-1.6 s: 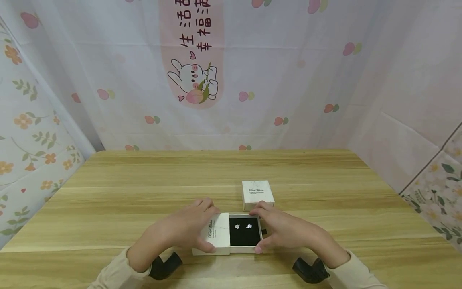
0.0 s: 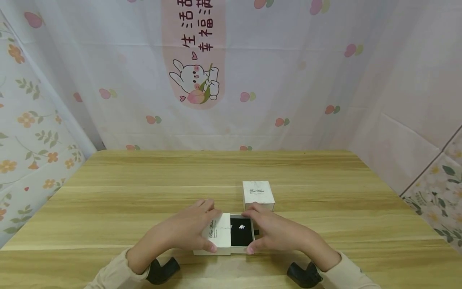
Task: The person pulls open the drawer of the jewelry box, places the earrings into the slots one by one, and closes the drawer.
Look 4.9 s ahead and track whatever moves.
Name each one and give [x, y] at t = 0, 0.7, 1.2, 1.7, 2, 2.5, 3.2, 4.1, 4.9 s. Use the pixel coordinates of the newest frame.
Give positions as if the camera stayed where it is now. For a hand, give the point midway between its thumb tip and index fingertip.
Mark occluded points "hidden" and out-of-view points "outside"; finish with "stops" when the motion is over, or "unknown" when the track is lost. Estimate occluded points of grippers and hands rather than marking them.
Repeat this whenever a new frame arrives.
right hand: [245, 233] [243, 232] [240, 232] [234, 232] [234, 233] [243, 227] [246, 233] stops

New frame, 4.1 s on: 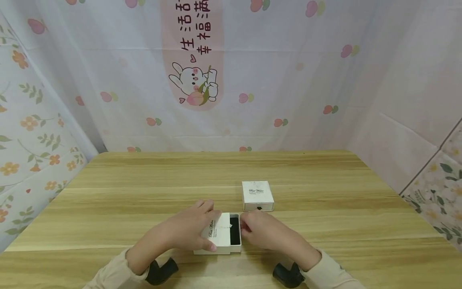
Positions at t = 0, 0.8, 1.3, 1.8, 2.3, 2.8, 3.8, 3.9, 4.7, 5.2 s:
left hand: [221, 233] [221, 231] [218, 233] [216, 233] [216, 233] [216, 233] [216, 232] [216, 233] [224, 244] [224, 243]
right hand: [245, 233] [242, 232] [238, 233] [235, 232] [234, 232] [235, 227] [231, 227] [233, 228] stops

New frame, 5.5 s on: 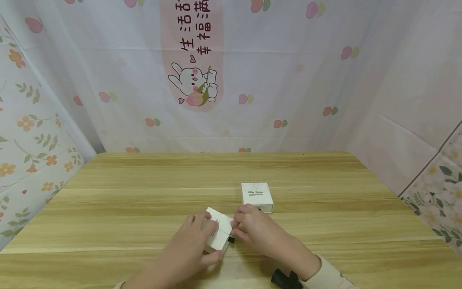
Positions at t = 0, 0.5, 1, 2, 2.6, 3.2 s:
white jewelry box with black lettering: [217, 230] [214, 226] [215, 222] [219, 212] [224, 202] [225, 199]
left hand: [222, 241] [215, 233] [211, 229] [212, 213] [217, 202] [219, 198]
right hand: [235, 233] [231, 231] [233, 234] [238, 224] [244, 215] [242, 208]

